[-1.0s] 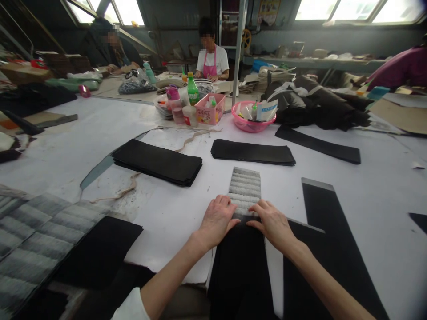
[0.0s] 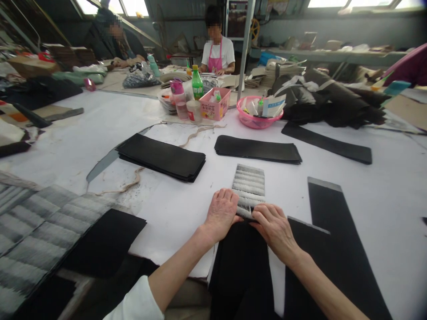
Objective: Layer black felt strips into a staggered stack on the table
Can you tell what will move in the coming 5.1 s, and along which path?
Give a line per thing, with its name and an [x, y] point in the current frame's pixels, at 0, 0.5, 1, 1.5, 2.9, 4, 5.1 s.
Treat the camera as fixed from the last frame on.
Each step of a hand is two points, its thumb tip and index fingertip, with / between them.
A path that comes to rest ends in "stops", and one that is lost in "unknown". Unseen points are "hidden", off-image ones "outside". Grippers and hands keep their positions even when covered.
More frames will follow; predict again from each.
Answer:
black felt strip with gray end: [241, 264] [242, 265] [241, 266] [242, 265] [242, 266] [242, 272] [242, 276]
left hand: [243, 218]/[239, 202] [244, 217]/[241, 207] [238, 218]/[240, 204] [240, 216]/[241, 217] [235, 224]/[232, 208] stops
right hand: [255, 220]/[251, 219] [254, 220]/[254, 217] [255, 220]/[253, 217] [254, 219]/[254, 215] [256, 226]/[259, 204] [265, 245]/[269, 212] [266, 250]/[274, 264]

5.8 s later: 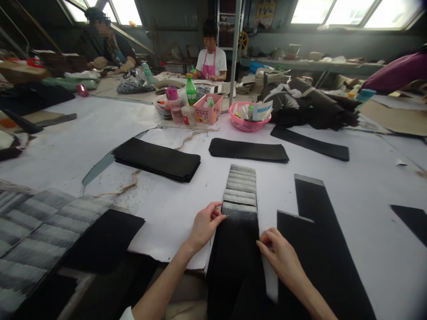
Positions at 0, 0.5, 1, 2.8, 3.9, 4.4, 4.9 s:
black felt strip with gray end: [306, 268] [306, 268] [302, 261] [245, 275] [242, 247] [242, 243] [244, 238]
left hand: [225, 215]/[225, 205] [231, 237]/[231, 222] [232, 239]/[236, 231] unknown
right hand: [261, 240]/[264, 249] [260, 241]/[265, 248] [294, 223]/[299, 217] [254, 222]/[253, 229] [255, 217]/[257, 226] [253, 214]/[258, 226] [253, 214]/[258, 226]

